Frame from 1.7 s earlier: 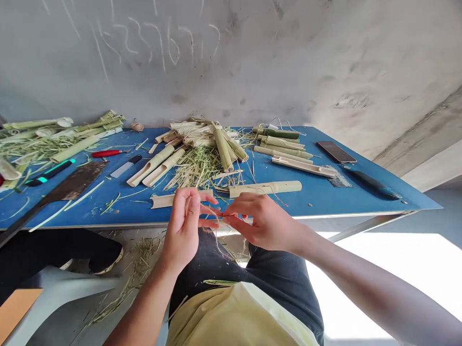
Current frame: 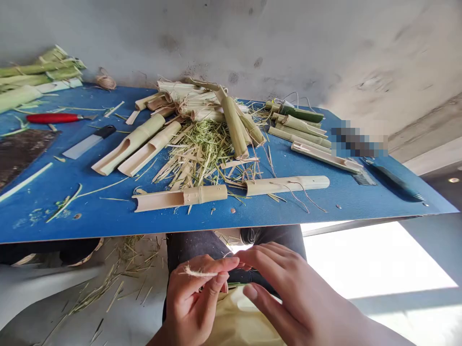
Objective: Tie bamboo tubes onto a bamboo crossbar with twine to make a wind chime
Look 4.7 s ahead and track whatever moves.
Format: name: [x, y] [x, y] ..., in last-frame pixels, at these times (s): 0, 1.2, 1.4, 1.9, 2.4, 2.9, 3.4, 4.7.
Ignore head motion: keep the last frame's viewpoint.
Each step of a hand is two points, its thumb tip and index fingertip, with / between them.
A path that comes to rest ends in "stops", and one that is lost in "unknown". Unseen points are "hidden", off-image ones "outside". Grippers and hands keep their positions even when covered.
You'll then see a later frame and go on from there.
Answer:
length of jute twine: [206, 273] [228, 274] [227, 282] [226, 275] [233, 256] [241, 300] [253, 337] hidden
left hand: [223, 270]/[237, 262] [233, 260]/[242, 268] [236, 274]/[245, 281] [241, 275]/[239, 282] [248, 280]/[236, 298] [265, 295]/[244, 307] [283, 323]/[267, 323] [358, 328]/[312, 311]
right hand: [248, 285]/[241, 279] [255, 273]/[244, 275] [257, 289]/[248, 281] [249, 285]/[260, 290] [269, 273]/[263, 291] [299, 310]/[299, 317] [322, 335]/[315, 334] [414, 302]/[361, 276]

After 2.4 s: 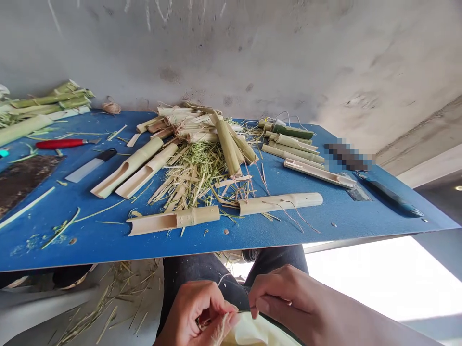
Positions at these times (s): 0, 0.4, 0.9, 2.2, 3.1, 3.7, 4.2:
length of jute twine: [222, 283] [227, 334] outside hidden [357, 305] [349, 251] [344, 255]
left hand: [235, 310]/[225, 330] [251, 328]/[232, 341] outside outside/[306, 345] [370, 312]/[364, 298] [301, 209]/[292, 199] [301, 208]/[296, 203]
right hand: [256, 302]/[251, 323] [286, 345]/outside outside [395, 336]/[348, 305] [421, 294]/[378, 277] [367, 194]/[341, 201] [353, 203]/[339, 208]

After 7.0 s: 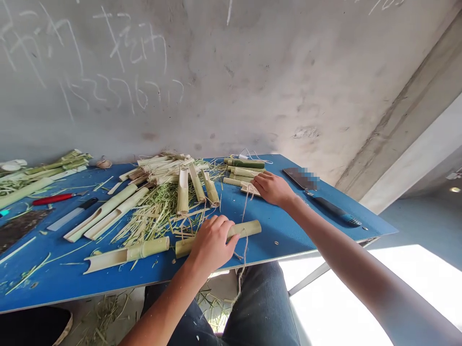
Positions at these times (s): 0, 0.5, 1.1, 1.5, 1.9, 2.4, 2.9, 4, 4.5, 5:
length of jute twine: [245, 252] [243, 251] [242, 249] [241, 249] [244, 241] [243, 248] [241, 270] [241, 265] [244, 250] [242, 255]
left hand: [236, 233]/[236, 226] [238, 207]/[240, 201] [233, 199]/[238, 210] [233, 199]/[239, 209] [244, 199]/[252, 198] [227, 222]/[228, 205] [235, 237]/[232, 227] [152, 313]/[160, 318] [231, 297]/[233, 278] [232, 319]/[238, 326]
right hand: [250, 183]/[254, 190] [247, 202]/[248, 204] [253, 196]/[253, 200] [253, 202]/[253, 203] [246, 204]/[242, 204] [240, 215]/[243, 228] [238, 217]/[238, 224] [247, 217]/[247, 220] [252, 193]/[253, 210] [270, 190]/[271, 192]

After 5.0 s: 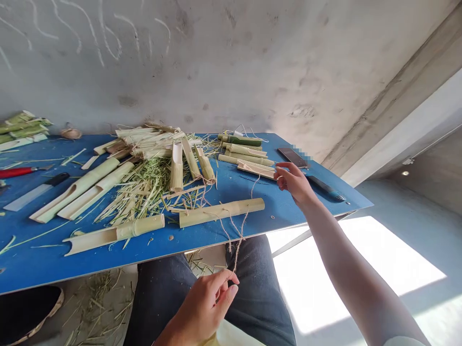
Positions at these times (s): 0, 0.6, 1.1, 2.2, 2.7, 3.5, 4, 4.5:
length of jute twine: [242, 229] [221, 200] [277, 217] [274, 217] [270, 218] [259, 216] [259, 225] [272, 222]
left hand: [234, 284]/[238, 288] [213, 156]/[213, 145] [253, 215]/[247, 206] [235, 199]/[236, 204] [229, 169]/[233, 169] [269, 241]/[272, 224] [215, 253]/[221, 253] [240, 184]/[237, 177]
right hand: [272, 166]/[270, 169] [259, 194]/[256, 197] [291, 226]/[290, 228] [296, 266]/[295, 278] [297, 269]/[297, 281] [279, 292]/[265, 300] [270, 241]/[265, 254] [300, 236]/[290, 244]

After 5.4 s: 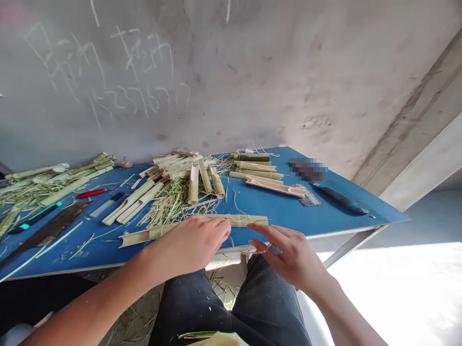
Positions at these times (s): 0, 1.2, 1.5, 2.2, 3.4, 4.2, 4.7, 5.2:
length of jute twine: [264, 246] [200, 241] [198, 245] [205, 246] [202, 250] [196, 248] [196, 252] [201, 253]
left hand: [222, 235]/[217, 246] [183, 230]/[193, 232] [180, 232]/[189, 235] [188, 229]/[199, 232] [178, 229]/[184, 242] [182, 231]/[191, 241] [182, 229]/[189, 243] [191, 222]/[197, 224]
right hand: [256, 242]/[248, 234] [202, 231]/[200, 235] [199, 233]/[197, 237] [206, 231]/[207, 235] [206, 234]/[205, 236] [202, 234]/[202, 236] [203, 237]/[200, 237] [205, 233]/[203, 237]

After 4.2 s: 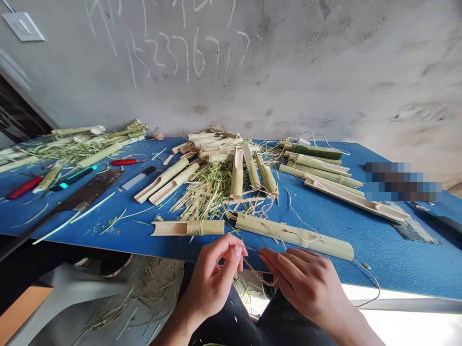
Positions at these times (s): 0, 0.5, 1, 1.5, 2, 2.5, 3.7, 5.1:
length of jute twine: [260, 277] [261, 285] [279, 298] [280, 303] [289, 309] [284, 298] [266, 237] [278, 238]
left hand: [241, 247]/[246, 259] [242, 244]/[245, 263] [262, 241]/[265, 243] [259, 242]/[262, 249] [256, 251]/[260, 258] [258, 248]/[261, 257] [252, 230]/[248, 245] [284, 243]/[276, 248]
right hand: [270, 259]/[263, 257] [270, 263]/[262, 258] [276, 260]/[272, 264] [282, 265]/[274, 269] [273, 269]/[266, 263] [276, 258]/[270, 259] [277, 236]/[284, 256] [281, 234]/[283, 244]

